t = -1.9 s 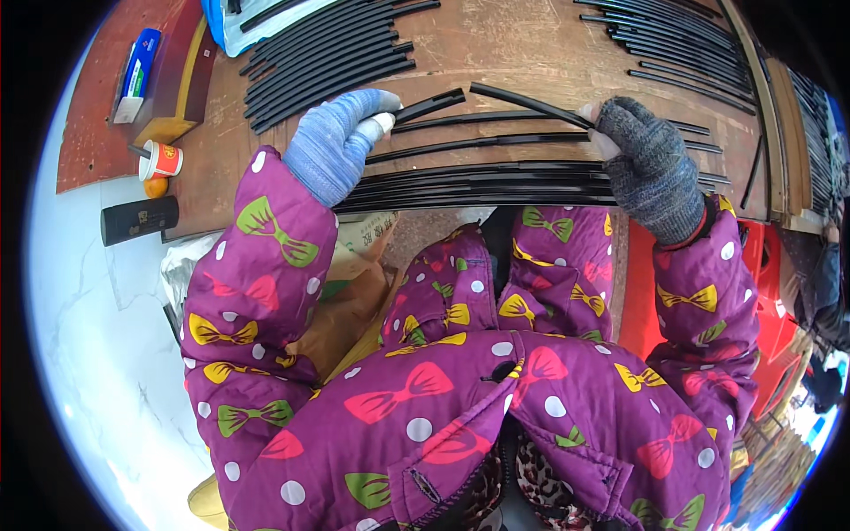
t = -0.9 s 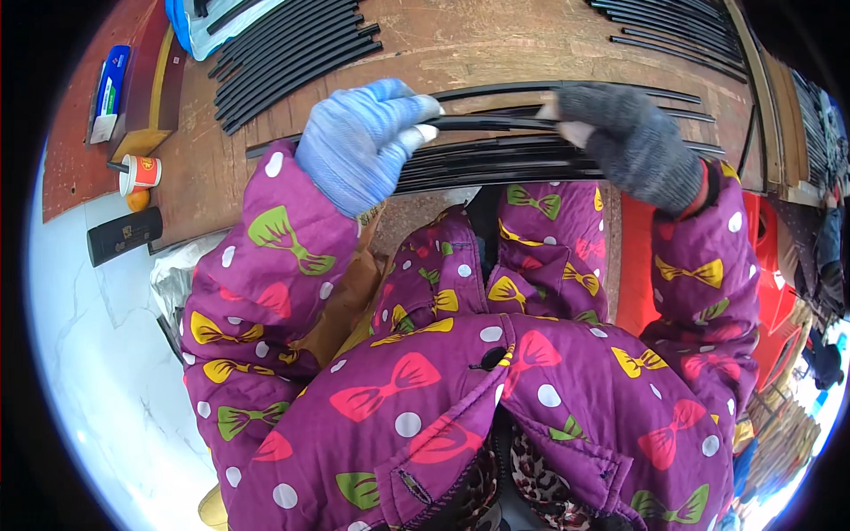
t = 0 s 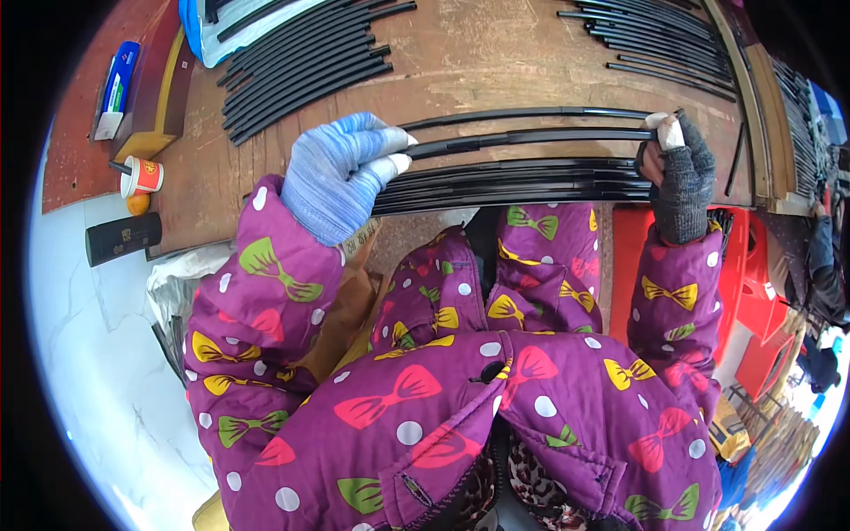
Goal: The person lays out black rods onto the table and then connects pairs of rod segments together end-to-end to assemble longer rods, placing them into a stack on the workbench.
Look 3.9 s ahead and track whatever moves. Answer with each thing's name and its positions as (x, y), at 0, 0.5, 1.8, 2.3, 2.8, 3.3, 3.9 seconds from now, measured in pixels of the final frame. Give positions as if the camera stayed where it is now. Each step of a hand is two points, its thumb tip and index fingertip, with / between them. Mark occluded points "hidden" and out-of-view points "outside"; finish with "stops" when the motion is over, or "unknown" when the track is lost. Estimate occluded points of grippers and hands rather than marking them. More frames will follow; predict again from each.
thick black tube segment: (409, 153) (371, 156) (454, 157) (449, 143) (429, 145) (436, 139) hidden
thin black rod segment: (582, 134) (511, 142) (637, 159) (651, 145) (664, 142) (623, 124) hidden
left hand: (394, 163)/(407, 143) (446, 159)/(466, 133) (344, 192)/(353, 174) (320, 176)/(330, 167) (297, 175)/(306, 166) (321, 142)/(323, 124) (324, 106)/(323, 82)
right hand: (672, 125)/(657, 119) (558, 139)/(533, 139) (670, 172)/(659, 160) (732, 152)/(716, 145) (746, 163)/(737, 153) (693, 119)/(694, 108) (691, 93)/(679, 68)

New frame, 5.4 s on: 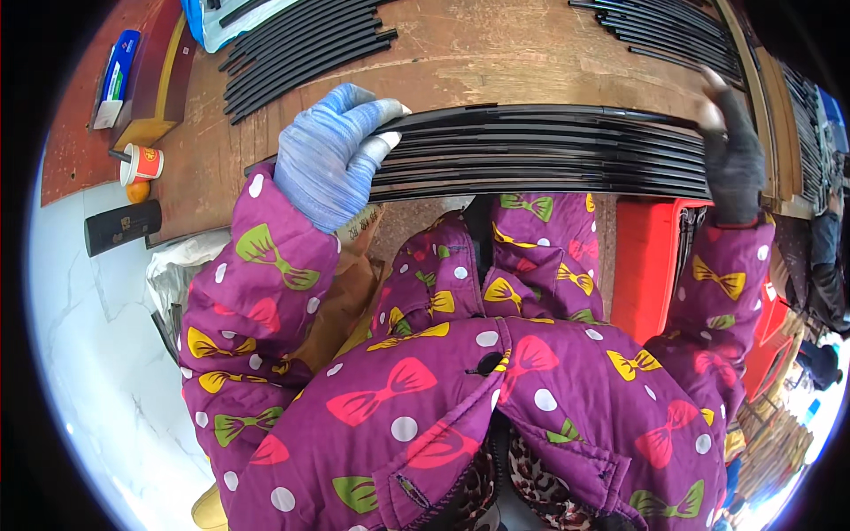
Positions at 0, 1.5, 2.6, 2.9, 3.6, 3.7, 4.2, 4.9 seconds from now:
thick black tube segment: (392, 125) (337, 128) (363, 133) (376, 130) (421, 106) (416, 109) (401, 124) hidden
thin black rod segment: (611, 112) (574, 115) (590, 118) (604, 120) (665, 114) (670, 119) (614, 118) hidden
left hand: (388, 135)/(399, 111) (343, 123)/(354, 107) (353, 143)/(357, 130) (340, 148)/(344, 136) (286, 138)/(291, 129) (285, 138)/(289, 129) (302, 139)/(302, 131) (328, 100)/(330, 81)
right hand: (706, 109)/(711, 73) (707, 149)/(687, 134) (696, 139)/(685, 128) (698, 131)/(689, 124) (750, 139)/(745, 129) (750, 141)/(745, 133) (695, 91)/(699, 76) (677, 91)/(660, 53)

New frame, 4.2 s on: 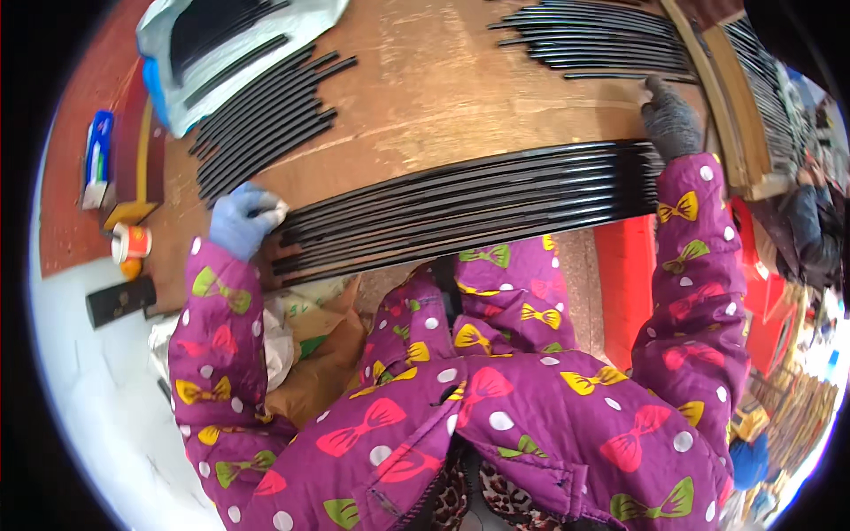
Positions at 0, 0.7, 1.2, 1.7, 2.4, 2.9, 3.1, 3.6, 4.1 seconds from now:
thick black tube segment: hidden (317, 154) (348, 178) (362, 178) (376, 206) (396, 200) (375, 211) (389, 186) (385, 198)
thin black rod segment: hidden (590, 89) (541, 152) (549, 155) (592, 161) (540, 191) (474, 201) (560, 170) (559, 179)
left hand: (279, 214)/(278, 206) (296, 177)/(296, 157) (340, 198)/(335, 173) (349, 190)/(348, 170) (358, 220)/(361, 200) (393, 210)/(396, 193) (386, 225)/(394, 211) (305, 222)/(311, 217) (293, 238)/(299, 227)
right hand: (648, 104)/(650, 87) (624, 112)/(601, 78) (561, 165)/(556, 145) (571, 166)/(557, 145) (705, 137)/(698, 119) (587, 190)/(575, 176) (496, 211)/(483, 202) (599, 173)/(583, 179) (601, 174)/(588, 181)

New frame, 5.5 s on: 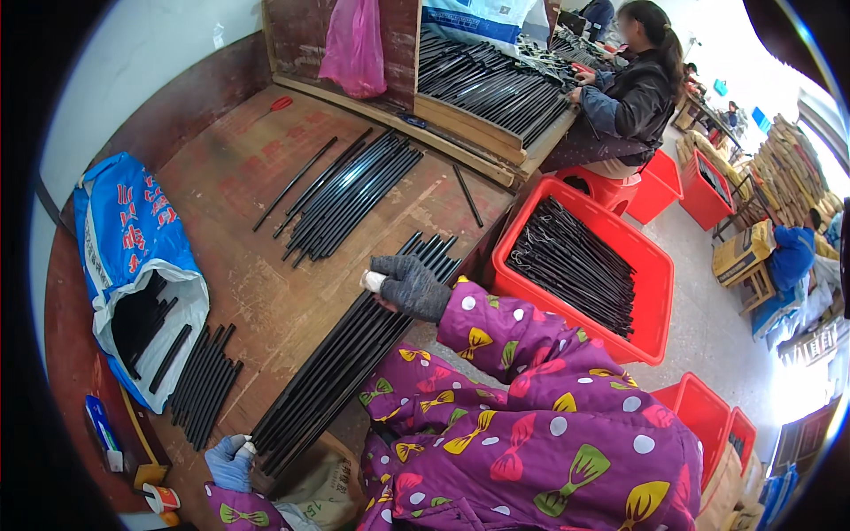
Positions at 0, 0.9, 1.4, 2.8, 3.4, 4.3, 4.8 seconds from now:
thick black tube segment: (286, 392) (270, 365) (275, 372) hidden hidden hidden hidden
thin black rod segment: (349, 308) (362, 267) (356, 287) hidden hidden hidden hidden
thin black rod segment: hidden hidden hidden hidden (277, 293) (374, 214) (329, 276)
left hand: (248, 446)/(247, 439) (224, 434)/(221, 425) (232, 435)/(230, 427) (234, 447)/(234, 445) (241, 437)/(239, 432) (236, 417)/(225, 406) (232, 419)/(222, 409)
right hand: (368, 280)/(369, 288) (395, 215)/(400, 215) (388, 247)/(389, 229) (367, 416)/(367, 397) (337, 384)/(336, 371) (384, 210)/(369, 205) (353, 271)/(323, 272)

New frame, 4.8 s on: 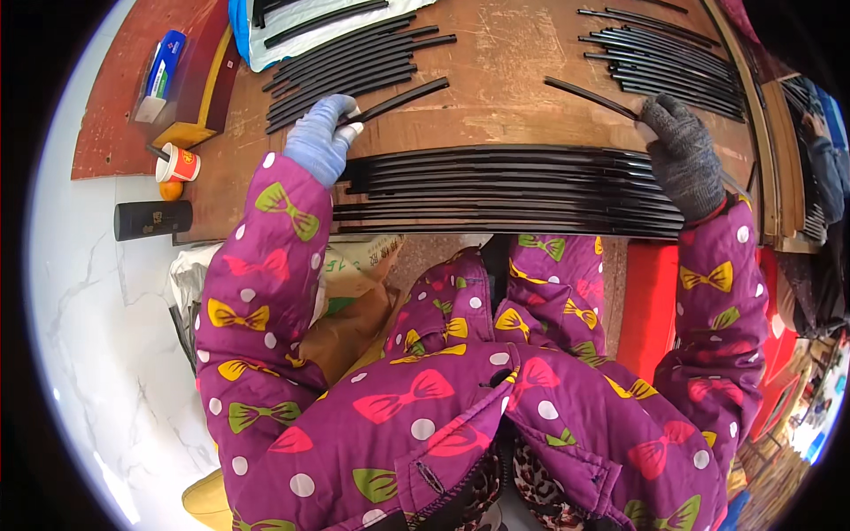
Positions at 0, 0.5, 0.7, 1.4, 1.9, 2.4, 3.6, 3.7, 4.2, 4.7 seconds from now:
thick black tube segment: (379, 109) (419, 147) (428, 149) (438, 158) (457, 164) (431, 170) (424, 194) (430, 194) (447, 185) (464, 196)
thin black rod segment: (624, 110) (612, 157) (621, 159) (646, 167) (649, 175) (649, 169) (545, 194) (544, 193) (617, 192) (623, 199)
left hand: (355, 126)/(352, 108) (399, 159)/(401, 143) (407, 159)/(410, 143) (418, 175)/(416, 156) (434, 172)/(438, 155) (410, 179)/(411, 163) (455, 200)/(458, 185) (458, 201)/(465, 184) (386, 194)/(386, 187) (365, 200)/(369, 193)
right hand: (656, 137)/(637, 105) (629, 174)/(624, 153) (638, 174)/(629, 154) (654, 183)/(650, 165) (600, 182)/(595, 160) (739, 171)/(729, 163) (575, 200)/(559, 190) (580, 199)/(564, 189) (691, 197)/(675, 192) (672, 210)/(664, 205)

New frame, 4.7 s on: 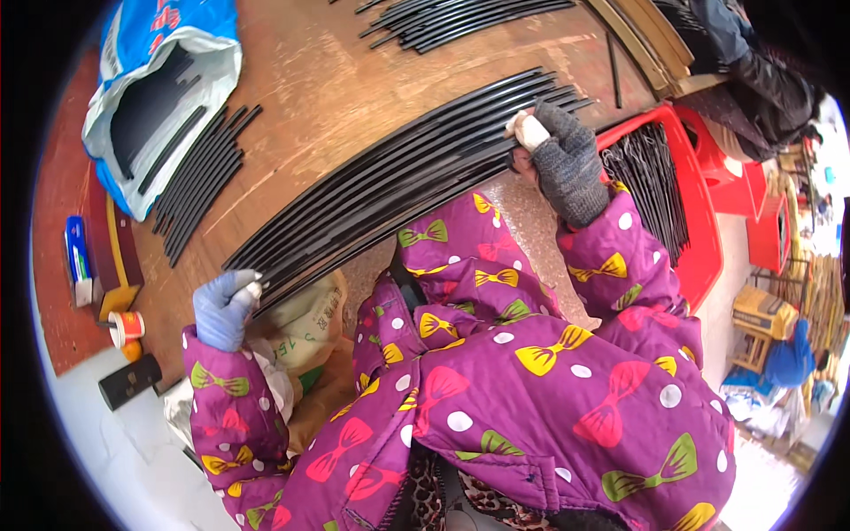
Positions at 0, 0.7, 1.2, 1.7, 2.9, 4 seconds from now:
thin black rod segment: (465, 153) (535, 128) (517, 130) hidden hidden hidden
thick black tube segment: hidden hidden hidden (207, 204) (271, 210) (281, 244)
thin black rod segment: hidden hidden hidden (502, 35) (421, 120) (378, 190)
left hand: (254, 286)/(255, 277) (233, 293)/(235, 286) (239, 282)/(239, 274) (220, 215)/(214, 202) (270, 221)/(270, 197) (332, 229)/(328, 207)
right hand: (522, 130)/(513, 130) (622, 86)/(611, 87) (598, 84)/(599, 76) (515, 30)/(501, 18) (444, 119)/(420, 105) (396, 187)/(385, 176)

